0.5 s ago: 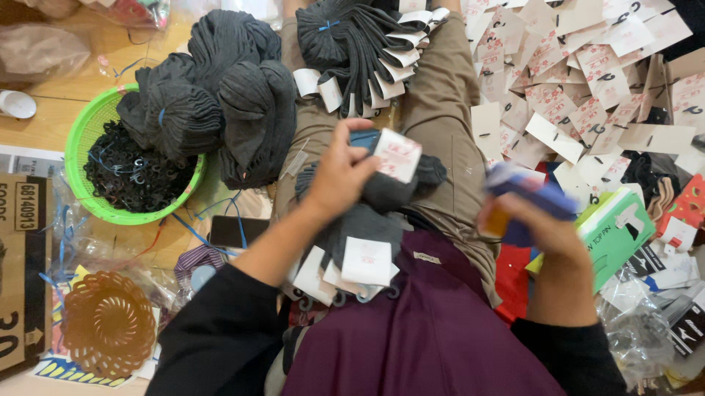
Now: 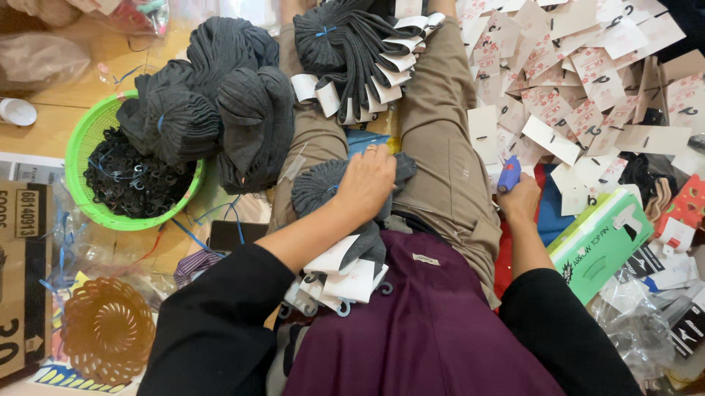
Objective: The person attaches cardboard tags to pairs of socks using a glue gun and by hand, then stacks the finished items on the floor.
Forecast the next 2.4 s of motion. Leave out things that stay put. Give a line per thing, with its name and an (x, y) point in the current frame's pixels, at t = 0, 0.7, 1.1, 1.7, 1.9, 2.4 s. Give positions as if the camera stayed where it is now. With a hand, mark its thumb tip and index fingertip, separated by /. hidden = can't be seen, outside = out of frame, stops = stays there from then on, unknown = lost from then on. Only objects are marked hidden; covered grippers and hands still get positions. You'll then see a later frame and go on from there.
blue tagging gun: (509, 175) (580, 172) (533, 206) (488, 190) (498, 179) (515, 177)
dark gray sock pair: (397, 171) (433, 209) (431, 178) (418, 179) (414, 186) (407, 192)
white cardboard tag with red print: hidden (540, 160) (486, 179) (438, 188) stops
left hand: (392, 188)/(387, 168) (423, 217)/(447, 176) (435, 183)/(454, 132) (426, 174)/(437, 123) (429, 182)/(435, 154) (420, 183)/(418, 179)
right hand: (502, 187)/(514, 181) (550, 158)/(556, 158) (480, 182)/(487, 181) (437, 187)/(453, 164) (444, 183)/(467, 161) (464, 177)/(475, 168)

